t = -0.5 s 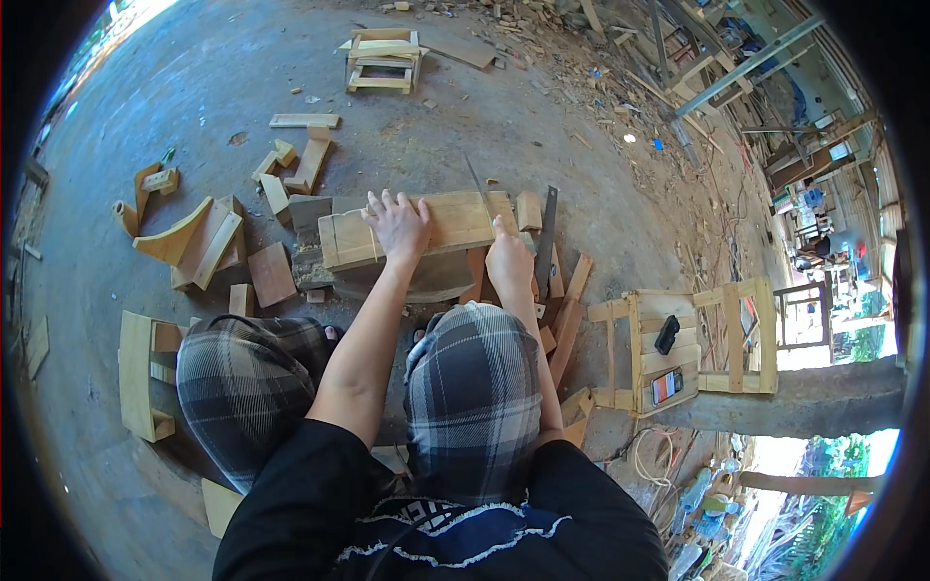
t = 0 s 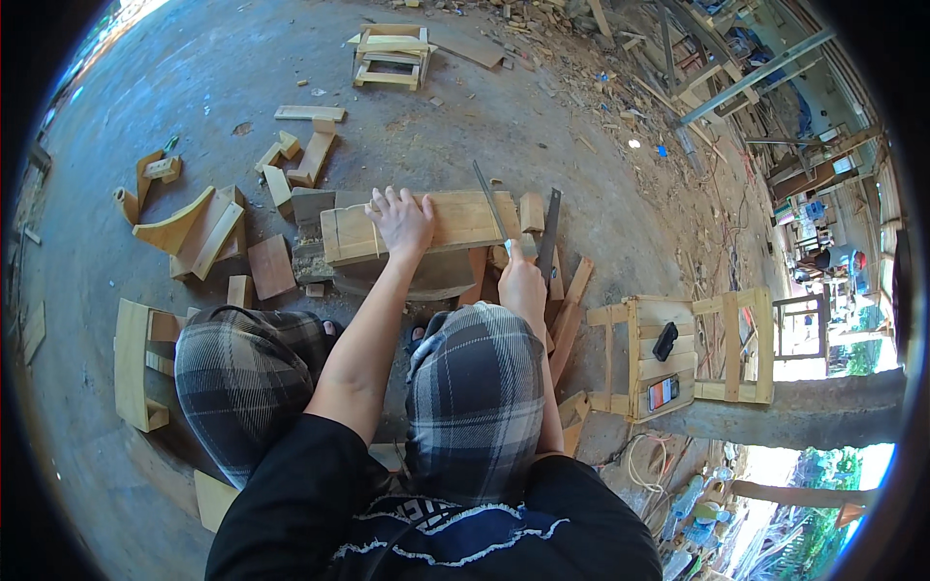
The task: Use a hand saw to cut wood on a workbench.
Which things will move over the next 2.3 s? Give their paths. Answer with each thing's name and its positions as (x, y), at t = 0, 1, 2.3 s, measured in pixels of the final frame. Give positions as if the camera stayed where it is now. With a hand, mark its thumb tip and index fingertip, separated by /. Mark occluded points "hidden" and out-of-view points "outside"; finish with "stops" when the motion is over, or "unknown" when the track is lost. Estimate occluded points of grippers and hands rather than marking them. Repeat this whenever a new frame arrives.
hand saw with thin metal blade: (494, 212) (486, 199) (507, 226)
left hand: (425, 199)/(402, 195) (443, 210)/(399, 197) (450, 253)/(436, 189)
right hand: (515, 267)/(519, 246) (499, 251)/(505, 221) (519, 288)/(524, 255)

